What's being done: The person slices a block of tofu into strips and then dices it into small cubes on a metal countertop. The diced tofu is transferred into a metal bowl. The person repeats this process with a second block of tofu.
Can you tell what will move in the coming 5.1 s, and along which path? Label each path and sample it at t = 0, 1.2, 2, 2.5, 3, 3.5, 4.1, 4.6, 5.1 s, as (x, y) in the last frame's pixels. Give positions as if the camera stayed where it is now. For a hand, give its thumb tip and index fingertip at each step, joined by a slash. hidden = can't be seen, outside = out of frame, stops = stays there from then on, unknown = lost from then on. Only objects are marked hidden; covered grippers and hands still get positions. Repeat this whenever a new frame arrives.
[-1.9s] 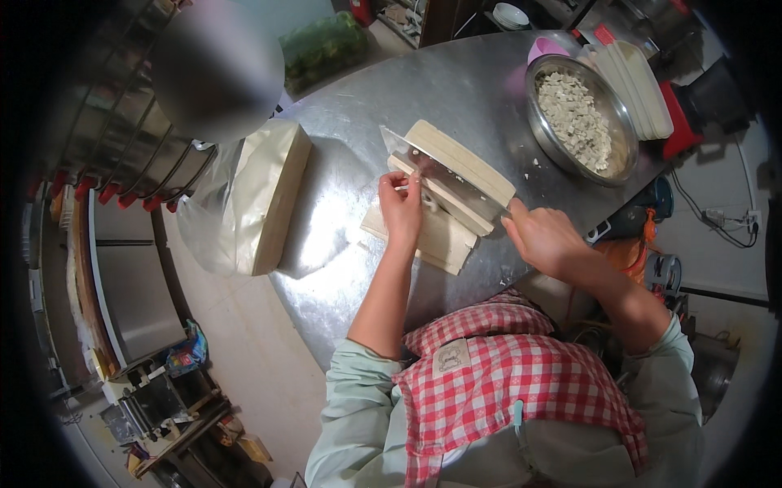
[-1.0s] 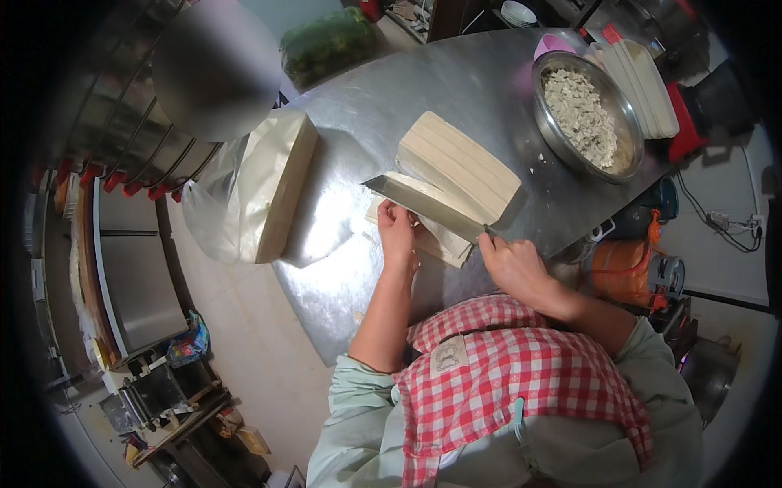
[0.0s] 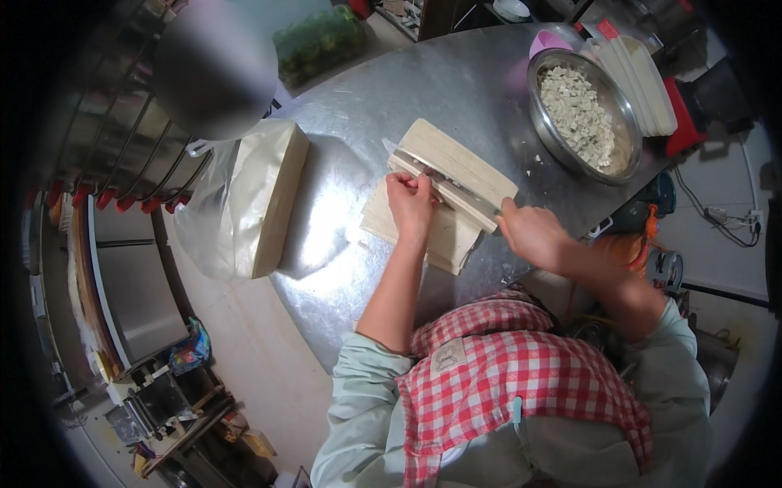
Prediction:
steel cleaver: (442, 179) (452, 168) (457, 165) (453, 162) (446, 183) (416, 210) (447, 181) (440, 189) (456, 174)
left hand: (425, 175)/(412, 178) (431, 169)/(421, 175) (394, 211)/(365, 201) (432, 158)/(424, 168) (432, 172)/(416, 173) (394, 205)/(399, 203) (428, 203)/(419, 202) (421, 220)/(412, 221) (440, 216)/(429, 190)
right hand: (500, 220)/(512, 216) (511, 211)/(521, 207) (522, 219)/(532, 214) (514, 202)/(528, 199) (497, 222)/(504, 220) (492, 248)/(496, 243) (511, 225)/(519, 220) (517, 240)/(526, 234) (510, 208)/(518, 203)

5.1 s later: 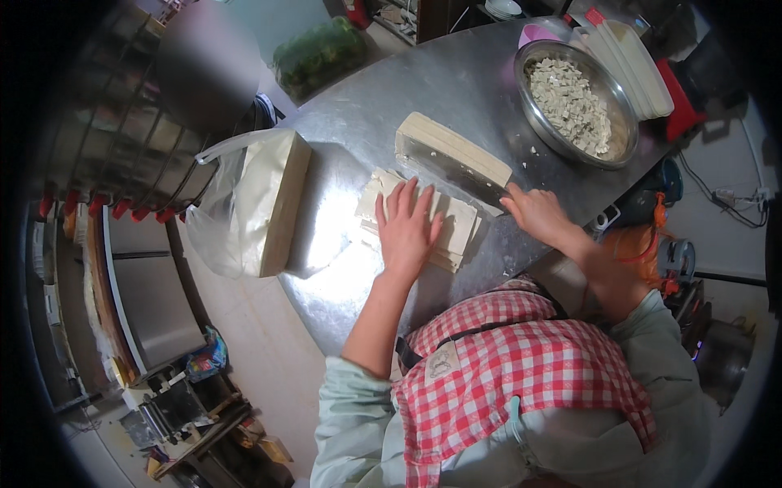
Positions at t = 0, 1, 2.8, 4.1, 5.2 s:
steel cleaver: (452, 171) (422, 199) (409, 219) (410, 223) (404, 233)
long unwrapped tofu block: (453, 150) (467, 109) stops
left hand: (437, 212)/(424, 187) (423, 228)/(417, 208) (412, 242)/(400, 227) (407, 242)/(397, 231) (406, 247)/(396, 239)
right hand: (507, 201)/(515, 195) (484, 236)/(492, 230) (469, 253)/(475, 246) (467, 260)/(474, 253) (461, 272)/(473, 263)

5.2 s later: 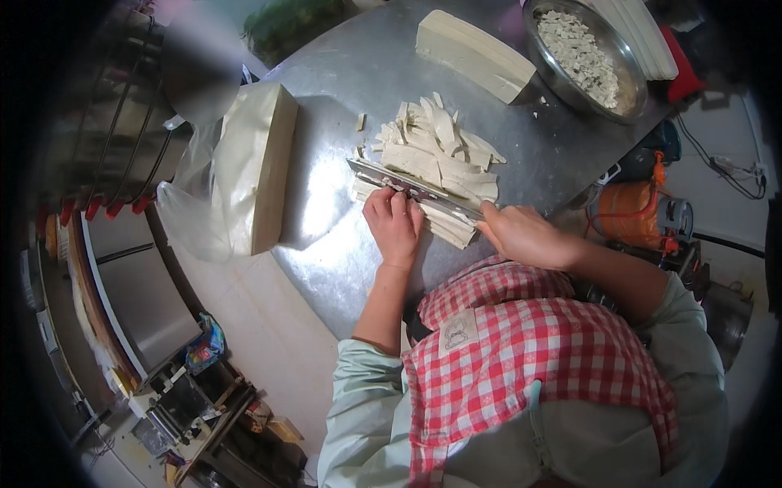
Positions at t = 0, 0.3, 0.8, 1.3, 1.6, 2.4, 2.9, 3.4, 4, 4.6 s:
steel cleaver: (413, 188) (416, 174) (419, 195) (413, 208) (415, 193) (425, 143) (451, 140) (479, 127) (428, 140) (489, 89)
pile of cut tofu: (430, 171) (430, 171) (430, 171) (430, 171) (430, 171) (421, 185) (447, 168) (435, 172) (429, 182) (454, 147)
left hand: (412, 203)/(402, 195) (427, 204)/(409, 189) (424, 219)/(418, 206) (419, 246)/(419, 232) (418, 242)/(422, 230) (438, 244)/(471, 209) (465, 192)/(464, 142) (438, 198)/(439, 178) (465, 227)/(488, 190) (463, 132)/(443, 99)
right hand: (480, 228)/(491, 218) (478, 217)/(485, 208) (493, 230)/(502, 221) (479, 246)/(488, 238) (480, 235)/(487, 227) (490, 183)/(486, 173) (518, 150)/(516, 143) (554, 142)/(554, 133) (502, 156)/(497, 150) (536, 160)/(540, 151)

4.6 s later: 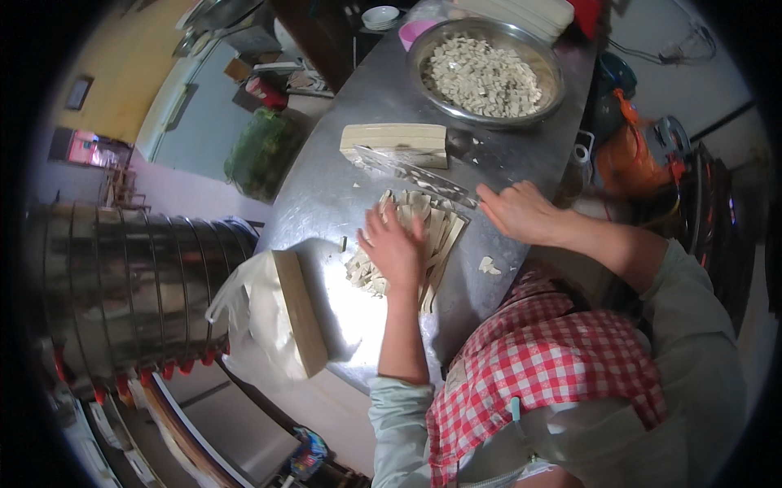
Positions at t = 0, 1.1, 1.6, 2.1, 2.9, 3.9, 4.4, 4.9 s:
steel cleaver: (415, 177) (423, 206) (413, 206) (414, 213) (401, 217) (394, 247) (396, 248) (388, 262)
left hand: (422, 218)/(393, 199) (416, 217)/(404, 203) (409, 224)/(396, 211) (401, 228)/(391, 217) (392, 235)/(381, 223) (379, 251)/(368, 242) (383, 263)/(373, 255) (383, 271)/(374, 264)
right hand: (485, 211)/(485, 201) (484, 235)/(486, 229) (481, 243)/(483, 236) (473, 248)/(477, 239) (470, 256)/(469, 245) (477, 278)/(467, 265) (464, 275)/(457, 265) (466, 283)/(461, 271)

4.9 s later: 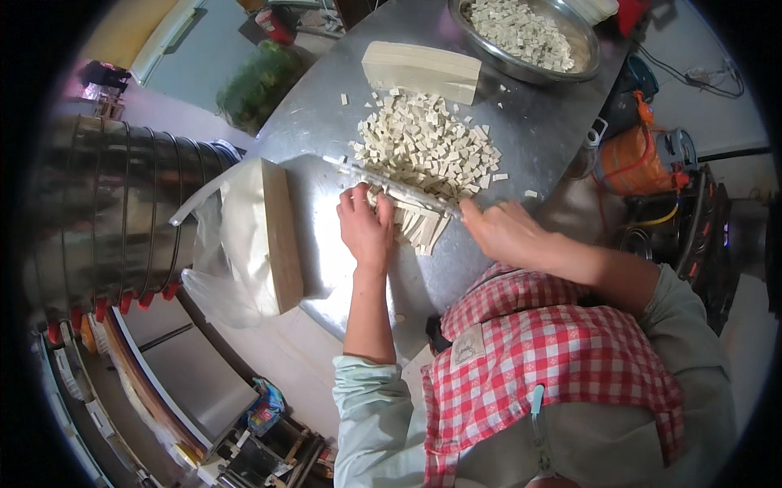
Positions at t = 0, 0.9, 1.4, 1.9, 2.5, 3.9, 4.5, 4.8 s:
steel cleaver: (393, 187) (397, 187) (406, 218) (392, 216) (401, 212) (464, 167) (519, 83) (565, 17)
pile of cut tofu: (424, 159) (424, 159) (424, 159) (424, 159) (424, 159) (415, 165) (482, 61) (538, 14)
left hand: (384, 199)/(374, 191) (383, 211)/(373, 207) (387, 223)/(377, 218) (401, 243)/(392, 239) (422, 262)/(406, 253) (448, 158)/(407, 129) (506, 52)/(486, 10) (572, 37)/(567, 20)
right hand: (477, 223)/(473, 210) (475, 225)/(471, 213) (467, 240)/(470, 232) (480, 250)/(470, 236) (474, 234)/(478, 223) (481, 186)/(489, 191) (539, 113)/(540, 122) (573, 48)/(580, 56)

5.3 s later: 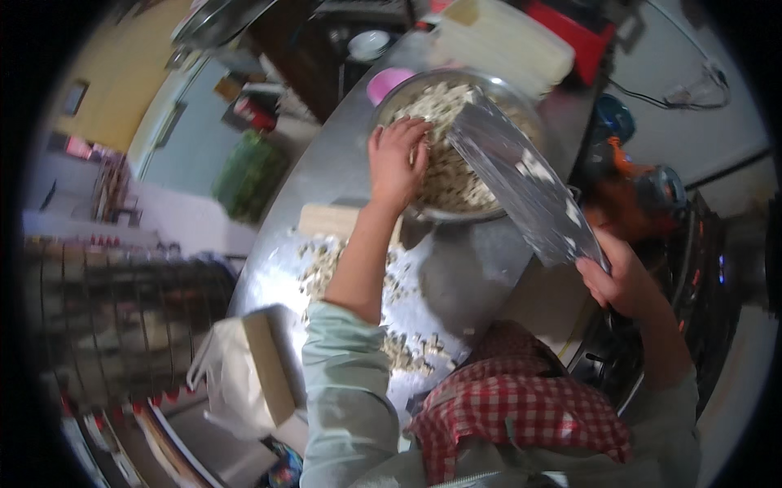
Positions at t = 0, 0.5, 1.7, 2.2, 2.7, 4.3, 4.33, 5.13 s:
steel cleaver: (519, 181) (416, 284) (369, 323) (469, 183) (525, 206) (362, 340) (361, 341) (554, 157)
pile of cut tofu: (442, 146) (442, 146) (345, 325) (446, 150) (448, 136) (357, 330) (355, 330) (448, 144)
left hand: (414, 147)/(413, 126) (355, 273)/(352, 257) (354, 318)/(318, 305) (464, 146)/(441, 107) (457, 132)/(457, 112) (365, 340)/(332, 328) (362, 338)/(329, 328) (458, 121)/(453, 109)
right hand: (583, 269)/(578, 263) (479, 324)/(477, 314) (403, 352)/(412, 354) (486, 223)/(489, 227) (587, 273)/(583, 272) (403, 369)/(408, 367) (396, 374)/(402, 372) (597, 216)/(599, 217)

